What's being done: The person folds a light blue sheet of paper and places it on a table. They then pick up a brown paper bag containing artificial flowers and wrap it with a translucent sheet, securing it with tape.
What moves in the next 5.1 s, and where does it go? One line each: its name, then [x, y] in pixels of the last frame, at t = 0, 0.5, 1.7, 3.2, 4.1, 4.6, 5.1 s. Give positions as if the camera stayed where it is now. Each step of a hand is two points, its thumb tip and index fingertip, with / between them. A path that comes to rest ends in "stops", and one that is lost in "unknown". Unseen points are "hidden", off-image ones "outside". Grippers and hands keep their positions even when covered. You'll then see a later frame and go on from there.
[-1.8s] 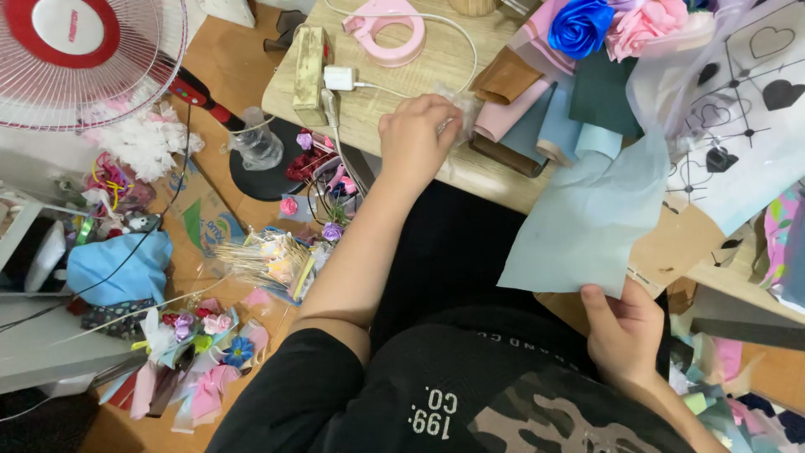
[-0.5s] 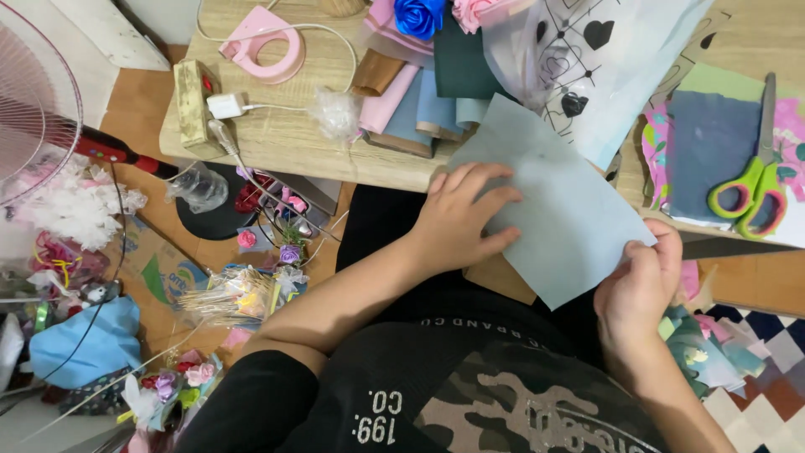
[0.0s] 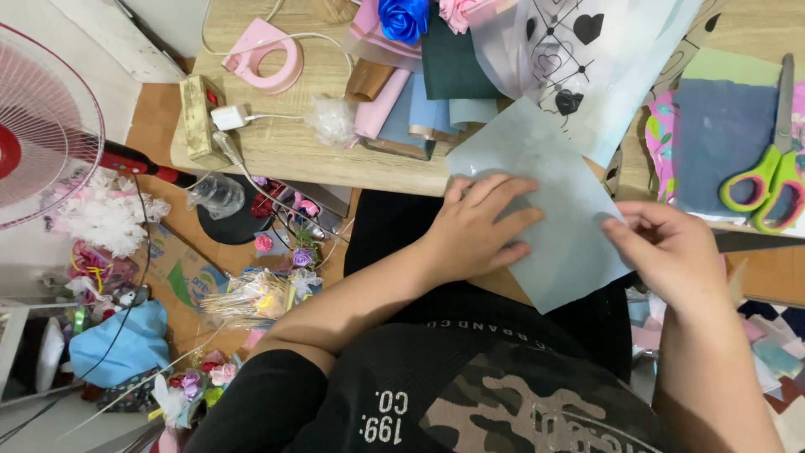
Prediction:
light blue paper sheet: [547, 208] [569, 195] [583, 232] [563, 198] [568, 211] [560, 212] [563, 236]
left hand: [528, 245]/[535, 216] [568, 272]/[557, 251] [550, 246]/[542, 253] [509, 196]/[522, 206] [307, 103]/[309, 104] [331, 127]/[335, 130] [322, 128]/[321, 143]
right hand: [606, 221]/[606, 215] [615, 233]/[618, 224] [563, 260]/[568, 256] [543, 237]/[538, 230] [574, 224]/[571, 219] [565, 219]/[563, 210] [593, 243]/[585, 220]

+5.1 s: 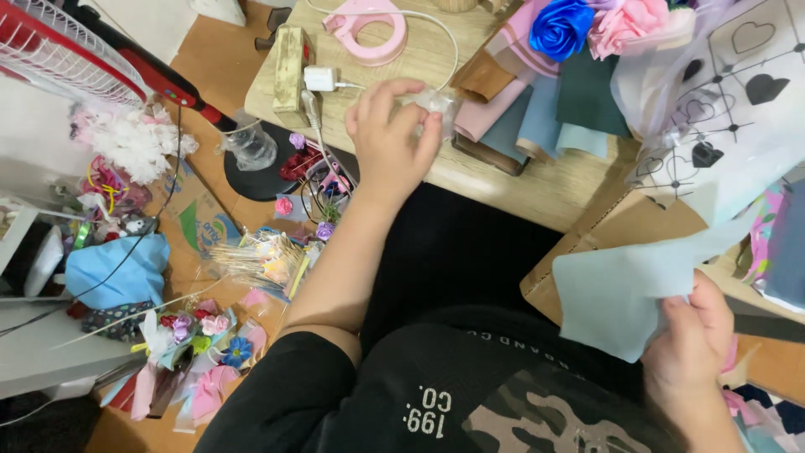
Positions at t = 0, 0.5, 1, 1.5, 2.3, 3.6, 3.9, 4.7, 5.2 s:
light blue paper sheet: [635, 283] [611, 300] [629, 329] [607, 332] [613, 291] [584, 299] [582, 283] [538, 286] [558, 253]
left hand: [435, 115]/[425, 129] [585, 240]/[610, 208] [578, 291]/[605, 278] [569, 317]/[600, 289] [628, 369]/[605, 364] [576, 275]/[570, 275] [440, 127]/[428, 131] [431, 121]/[424, 123] [438, 128]/[425, 107]
right hand: [669, 299]/[663, 274] [687, 341]/[665, 338] [724, 371]/[705, 318] [664, 350]/[656, 334] [627, 355]/[628, 327] [609, 315]/[616, 321] [627, 300]/[634, 293] [576, 295]/[583, 292] [576, 290]/[583, 290]

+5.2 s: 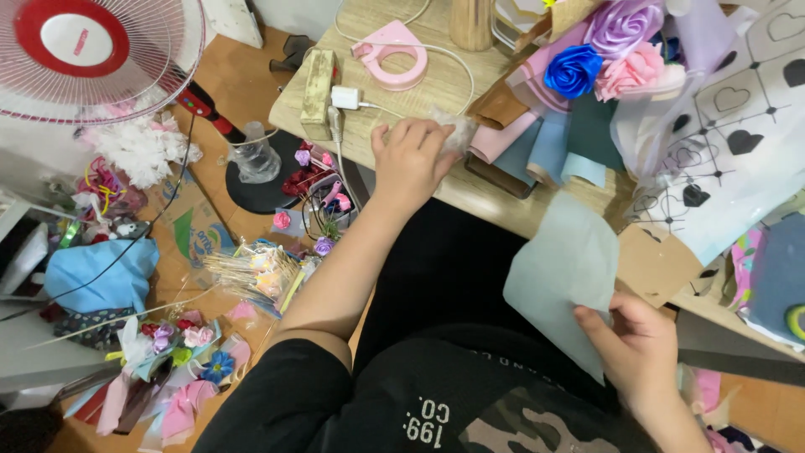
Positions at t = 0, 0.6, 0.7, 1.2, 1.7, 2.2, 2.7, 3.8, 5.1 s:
light blue paper sheet: [563, 277] [625, 293] [630, 305] [645, 307] [653, 307] [679, 329] [673, 383] [674, 351] [704, 315]
left hand: [456, 153]/[447, 133] [579, 267]/[588, 229] [590, 276]/[610, 262] [597, 287]/[619, 246] [599, 307]/[627, 226] [615, 321]/[698, 250] [657, 354]/[740, 314] [662, 354]/[737, 326] [711, 338]/[701, 341]
right hand: [580, 313]/[587, 313] [666, 329]/[659, 298] [683, 342]/[674, 315] [707, 333]/[697, 325] [711, 328]/[704, 317] outside [699, 339]/[696, 322] [767, 353]/[764, 344] [697, 358]/[683, 353]

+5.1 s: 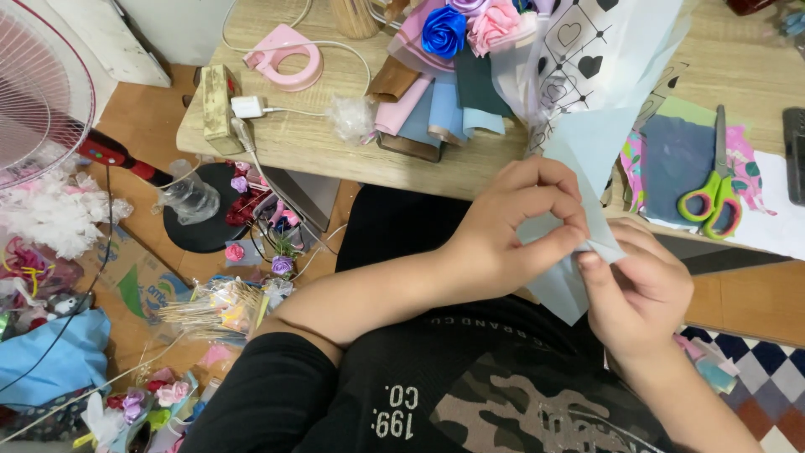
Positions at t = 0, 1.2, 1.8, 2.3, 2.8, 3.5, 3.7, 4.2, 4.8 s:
light blue paper sheet: [579, 214] [556, 230] [531, 222] [506, 212] [495, 217] [504, 215] [505, 219] [537, 206] [537, 211]
left hand: [582, 230]/[577, 235] [548, 191]/[548, 198] [441, 133]/[454, 142] [300, 94]/[299, 93] [358, 122]/[355, 120] [367, 130]/[365, 128] [428, 173]/[431, 130] [429, 197]/[425, 144] [415, 189]/[406, 183]
right hand: [585, 254]/[579, 255] [576, 236]/[569, 231] [572, 230]/[565, 226] [552, 220]/[546, 216] [539, 222]/[534, 213] [555, 206]/[539, 191] [569, 201]/[555, 187] [648, 200]/[643, 191] [650, 211]/[646, 199]

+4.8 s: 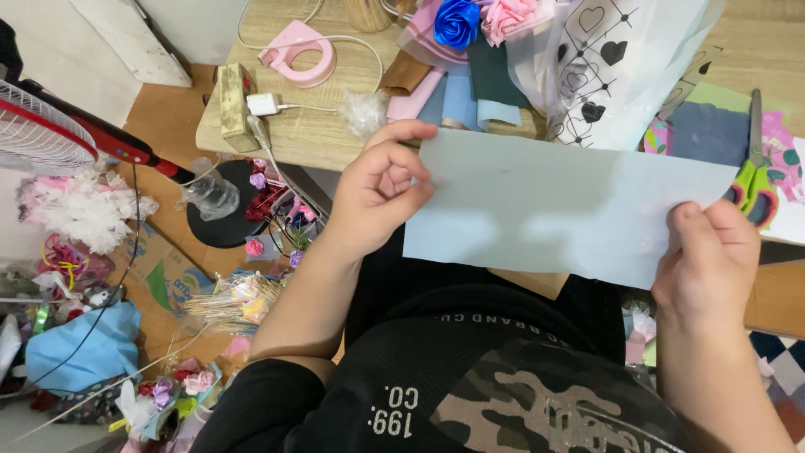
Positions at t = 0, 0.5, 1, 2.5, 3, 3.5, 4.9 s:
light blue paper sheet: [560, 208] [551, 218] [566, 196] [557, 226] [546, 256] [549, 257] [500, 193]
left hand: [431, 187]/[422, 181] [422, 195]/[422, 158] [408, 244]/[406, 261] [477, 200]/[483, 199] [587, 225]/[569, 236] [589, 243]/[581, 246] [362, 116]/[353, 102]
right hand: [683, 207]/[678, 194] [669, 215]/[669, 199] [712, 271]/[695, 230] [618, 213]/[612, 215] [584, 242]/[576, 232] [597, 227]/[597, 229] [574, 191]/[571, 193]

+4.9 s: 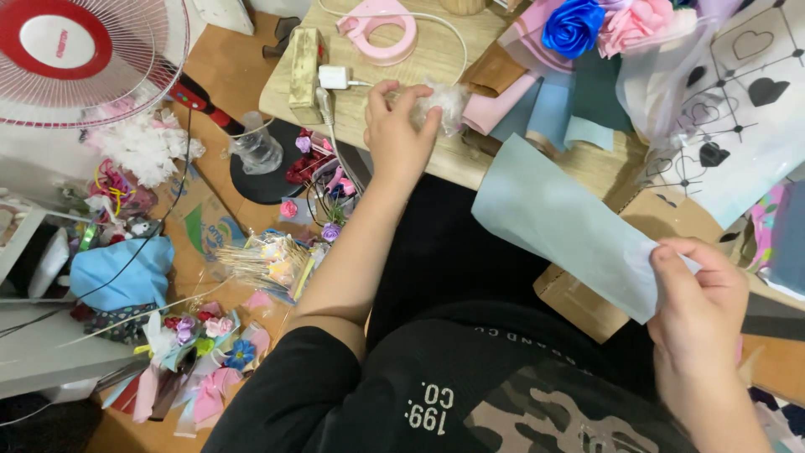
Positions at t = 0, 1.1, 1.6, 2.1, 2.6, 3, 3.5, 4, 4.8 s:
light blue paper sheet: [572, 226] [698, 356] outside outside outside outside outside stops
bouquet in heart-patterned wrap with cardboard handle: [729, 132] [729, 132] [729, 132] [729, 132] [729, 132] [729, 132] [729, 132] [744, 135] [713, 142]
left hand: [438, 113]/[430, 96] [624, 337]/[688, 250] outside outside [768, 243]/[795, 201] [803, 256]/outside [792, 260]/outside [745, 241]/[791, 201] [677, 277]/[648, 197]
right hand: [662, 245]/[658, 246] [681, 359]/[675, 352] outside outside outside outside outside [670, 298]/[706, 256] [586, 296]/[662, 261]

